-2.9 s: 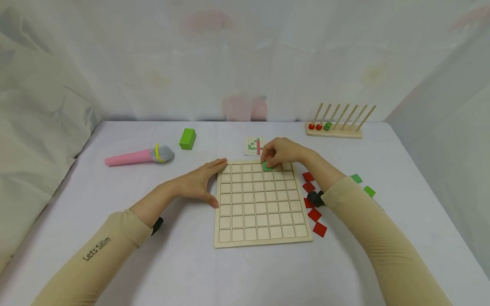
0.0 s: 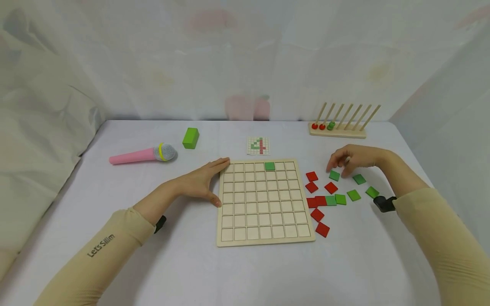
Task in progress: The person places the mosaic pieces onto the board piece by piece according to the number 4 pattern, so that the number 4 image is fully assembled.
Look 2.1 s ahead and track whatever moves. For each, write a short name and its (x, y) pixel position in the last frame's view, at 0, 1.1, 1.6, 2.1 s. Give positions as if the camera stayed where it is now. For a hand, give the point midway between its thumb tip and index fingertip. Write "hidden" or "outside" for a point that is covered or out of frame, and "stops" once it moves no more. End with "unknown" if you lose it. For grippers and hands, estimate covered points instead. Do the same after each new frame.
mint green square tile: (335, 175) (334, 174) (331, 167) (311, 159)
right hand: (331, 174) (330, 176) (327, 166) (306, 158)

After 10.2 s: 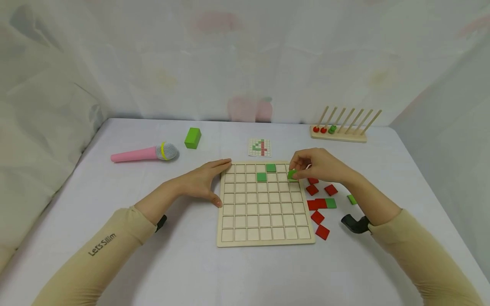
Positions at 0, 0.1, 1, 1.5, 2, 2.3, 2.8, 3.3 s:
lime green square tile: (292, 175) (286, 172) (251, 171) (250, 181) (251, 186) stops
right hand: (287, 175) (282, 173) (245, 171) (244, 179) (245, 185) stops

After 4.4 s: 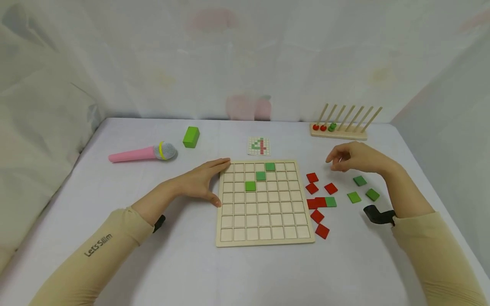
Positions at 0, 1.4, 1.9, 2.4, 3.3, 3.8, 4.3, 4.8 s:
lime green square tile: (354, 197) (353, 197) (353, 195) (316, 185) (257, 185) (242, 186) (239, 193) (239, 197)
right hand: (325, 166) (349, 199) (350, 195) (312, 186) (252, 186) (235, 185) (233, 191) (232, 194)

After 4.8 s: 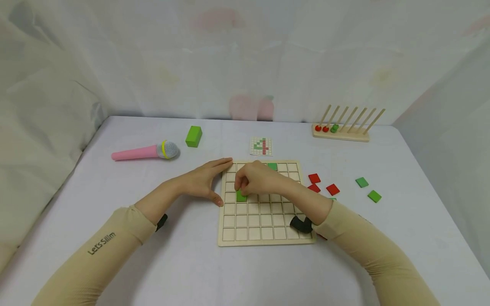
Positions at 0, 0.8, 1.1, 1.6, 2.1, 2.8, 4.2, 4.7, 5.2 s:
mint green square tile: (334, 200) (334, 200) (334, 200) (334, 200) (334, 200) (334, 200) (332, 201) (326, 192) (294, 183)
right hand: (235, 193) (235, 195) (235, 194) (244, 173) (296, 152) (326, 186) (327, 203) (324, 192) (290, 184)

